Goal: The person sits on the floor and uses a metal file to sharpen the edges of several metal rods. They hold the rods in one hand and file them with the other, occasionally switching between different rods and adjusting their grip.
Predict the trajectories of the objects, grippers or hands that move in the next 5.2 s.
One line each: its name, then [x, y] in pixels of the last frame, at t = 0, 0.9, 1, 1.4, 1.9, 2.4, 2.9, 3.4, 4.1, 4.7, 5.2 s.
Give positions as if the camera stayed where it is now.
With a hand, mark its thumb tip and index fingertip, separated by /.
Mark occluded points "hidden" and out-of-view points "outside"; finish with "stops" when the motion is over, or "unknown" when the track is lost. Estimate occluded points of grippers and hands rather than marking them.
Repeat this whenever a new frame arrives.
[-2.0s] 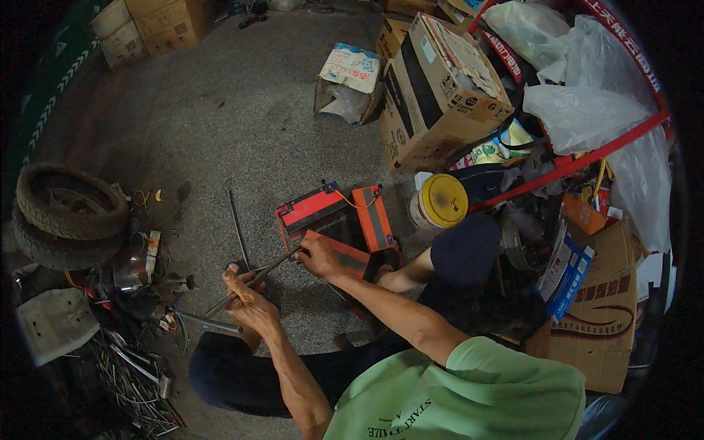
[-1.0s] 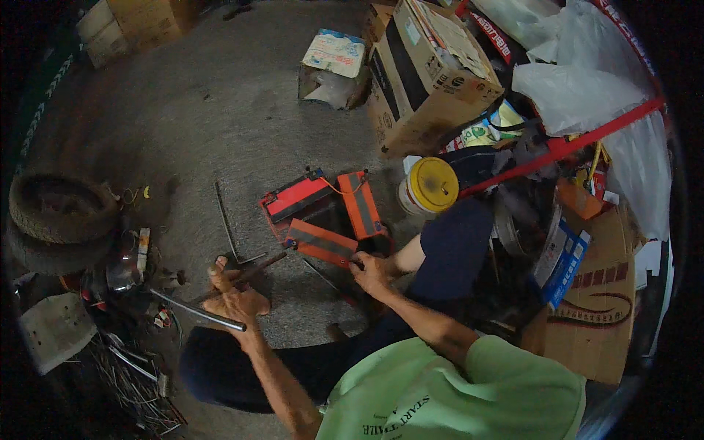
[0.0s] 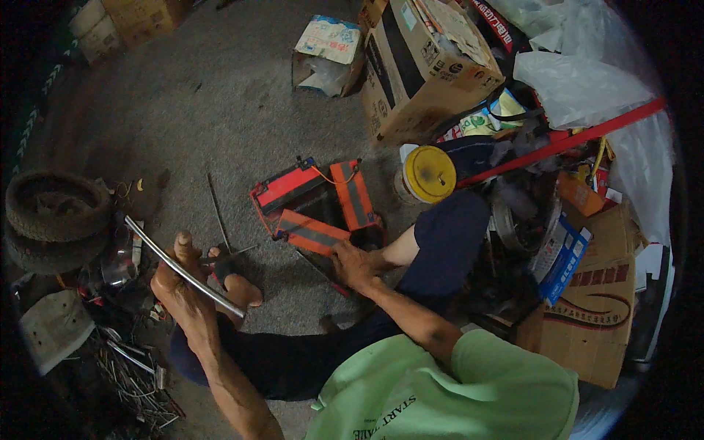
metal T-handle socket wrench: [194, 267] [193, 271] [193, 271] [195, 270] [194, 271] [194, 271] [195, 272] [195, 273] [195, 273] [196, 276] [268, 247]
left hand: [180, 235]/[195, 256] [185, 236]/[193, 251] [184, 238]/[193, 252] [188, 240]/[193, 249] [185, 237]/[196, 260] [188, 239]/[197, 256] [193, 238]/[197, 261] [191, 240]/[199, 267] [192, 242]/[200, 268] [194, 245]/[201, 268] [270, 246]/[263, 249]
right hand: [334, 260]/[333, 251] [338, 257]/[339, 252] [338, 257]/[338, 251] [338, 255]/[339, 250] [344, 249]/[347, 246] [335, 254]/[336, 250] [338, 257]/[337, 254] [336, 255]/[338, 250] [341, 257]/[341, 251] [339, 256]/[339, 253] [334, 232]/[322, 255]

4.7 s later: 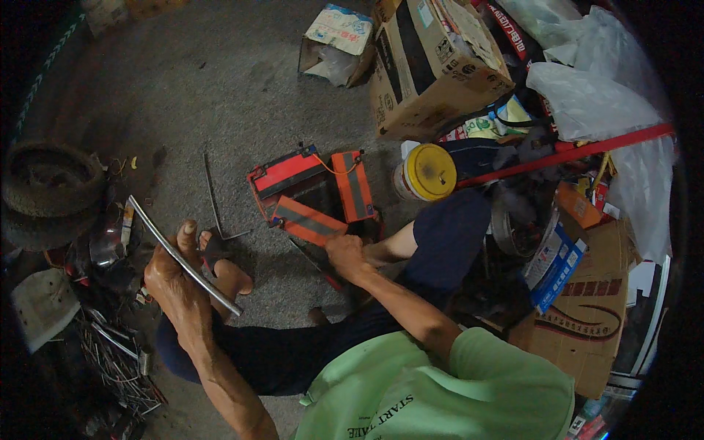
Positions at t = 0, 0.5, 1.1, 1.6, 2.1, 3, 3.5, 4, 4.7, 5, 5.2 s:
metal T-handle socket wrench: [187, 260] [264, 233] [336, 242] [334, 196] [316, 171] [314, 167] [282, 143] [226, 146] [237, 138] [231, 155] [222, 143]
left hand: [187, 226]/[193, 251] [266, 232]/[259, 235] [325, 251]/[324, 244] [309, 200]/[307, 185] [317, 184]/[306, 166] [313, 189]/[304, 166] [293, 167]/[283, 151] [246, 154]/[248, 148] [260, 154]/[256, 134] [242, 140]/[240, 138] [238, 131]/[233, 140]
right hand: [333, 248]/[333, 245] [334, 222]/[320, 245] [335, 281]/[337, 256] [350, 208]/[344, 198] [320, 181]/[320, 178] [317, 179]/[317, 177] [276, 152]/[294, 150] [222, 143]/[225, 125] [236, 172]/[212, 166] [433, 160]/[430, 150] [447, 197]/[449, 188]

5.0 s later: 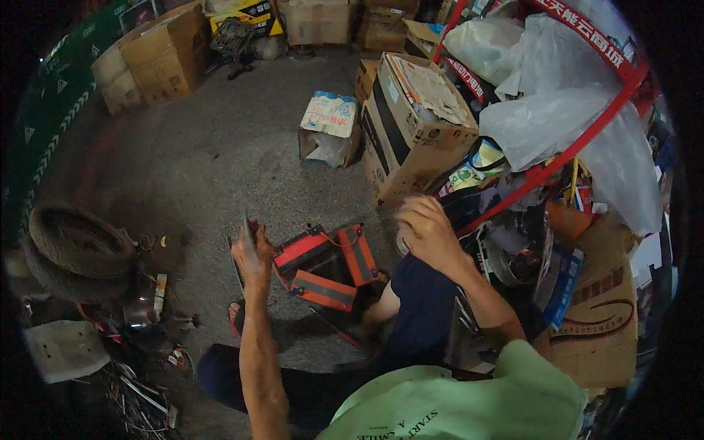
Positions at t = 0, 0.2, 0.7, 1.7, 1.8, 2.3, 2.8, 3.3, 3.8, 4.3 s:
metal T-handle socket wrench: [252, 240] [243, 230] [248, 226] [248, 227] [247, 229] [247, 223] [245, 233] [254, 227] [235, 244] [244, 285]
short red jumper wire: [278, 275] [278, 275] [278, 275] [278, 275] [278, 275] [278, 275] [278, 275] [279, 274] [276, 271] [292, 322]
left hand: [259, 227]/[257, 226] [255, 221]/[252, 228] [253, 226]/[253, 221] [260, 224]/[259, 229] [259, 223]/[257, 228] [255, 231]/[255, 222] [262, 225]/[261, 228] [263, 230]/[260, 229] [248, 226]/[249, 251] [256, 275]/[254, 291]
right hand: [406, 224]/[401, 217] [431, 249]/[431, 242] [434, 245]/[435, 240] [449, 245]/[451, 241] [449, 246]/[452, 242] [405, 263]/[407, 259] [304, 282]/[308, 279] [290, 290]/[287, 281] [288, 289]/[289, 282] [312, 336]/[312, 329]

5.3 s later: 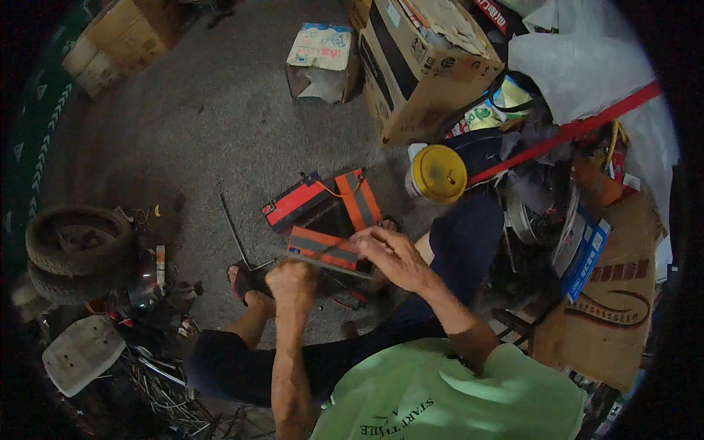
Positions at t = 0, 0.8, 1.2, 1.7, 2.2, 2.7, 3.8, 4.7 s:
metal T-handle socket wrench: [313, 264] [369, 183] [365, 183] [288, 137] [295, 139] [296, 130] [306, 128] [287, 133]
left hand: [312, 267]/[307, 261] [365, 203]/[339, 169] [365, 207]/[337, 174] [312, 172]/[302, 159] [310, 160]/[310, 148] [302, 153]/[301, 141] [307, 141]/[304, 142] [298, 143]/[292, 144]
right hand: [357, 247]/[357, 249] [371, 187]/[370, 182] [368, 187]/[370, 185] [278, 149]/[285, 141] [282, 143]/[277, 133] [248, 130]/[268, 131] [437, 167]/[445, 169] [427, 159]/[436, 168]

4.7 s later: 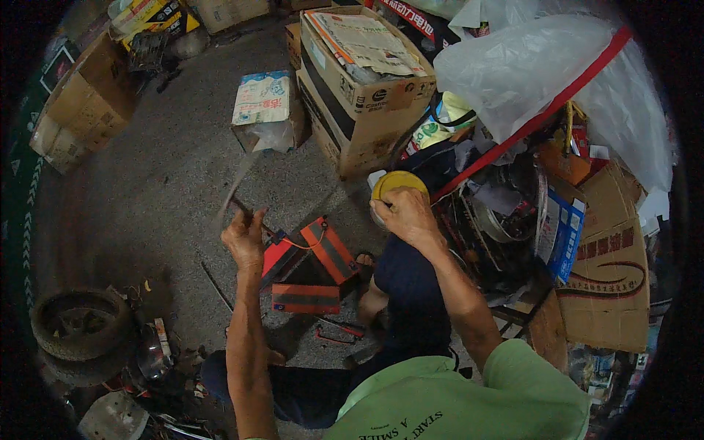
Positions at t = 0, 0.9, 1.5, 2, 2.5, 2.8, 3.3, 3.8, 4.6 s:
metal T-handle socket wrench: [241, 206] [238, 209] [238, 214] [231, 226] [220, 252] [228, 275] [381, 267] [379, 251] [373, 245]
left hand: [253, 213]/[249, 215] [255, 214]/[250, 216] [248, 213]/[250, 213] [245, 213]/[249, 232] [231, 231]/[240, 248] [248, 255]/[252, 270] [357, 283]/[360, 260] [366, 280]/[362, 237] [365, 278]/[358, 236]
right hand: [374, 203]/[387, 206] [377, 204]/[389, 205] [374, 203]/[388, 207] [376, 203]/[390, 207] [376, 204]/[389, 208] [378, 207]/[387, 215] [379, 269]/[373, 270] [376, 247]/[373, 249] [371, 244]/[369, 243]

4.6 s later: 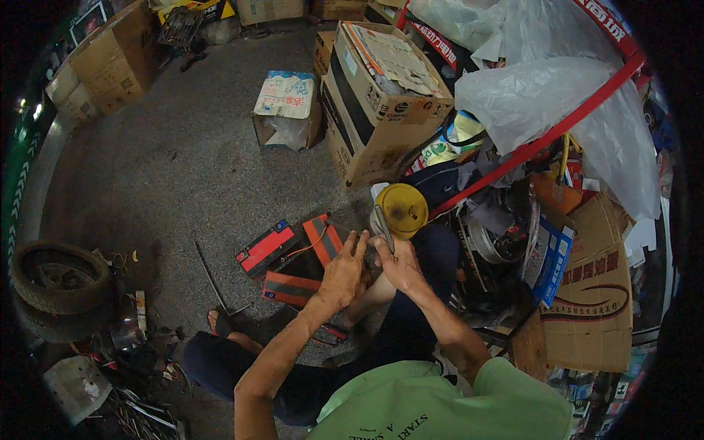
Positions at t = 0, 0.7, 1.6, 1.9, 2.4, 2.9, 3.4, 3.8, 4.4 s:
metal T-handle socket wrench: [376, 242] [372, 238] [366, 228] [354, 192] [372, 204] [365, 203] [361, 201] [356, 177] [336, 199]
left hand: [363, 274]/[362, 232] [362, 280]/[366, 235] [364, 269]/[351, 222] [352, 255]/[333, 217] [325, 262]/[323, 231] [333, 255]/[328, 227] [329, 252]/[330, 228] [330, 249]/[330, 225] [345, 212]/[343, 199]
right hand: [376, 239]/[372, 240] [375, 245]/[377, 247] [365, 234]/[369, 240] [343, 191]/[356, 194] [363, 201]/[366, 208] [364, 198]/[372, 210] [360, 198]/[371, 209] [346, 175]/[353, 184] [332, 198]/[326, 187]

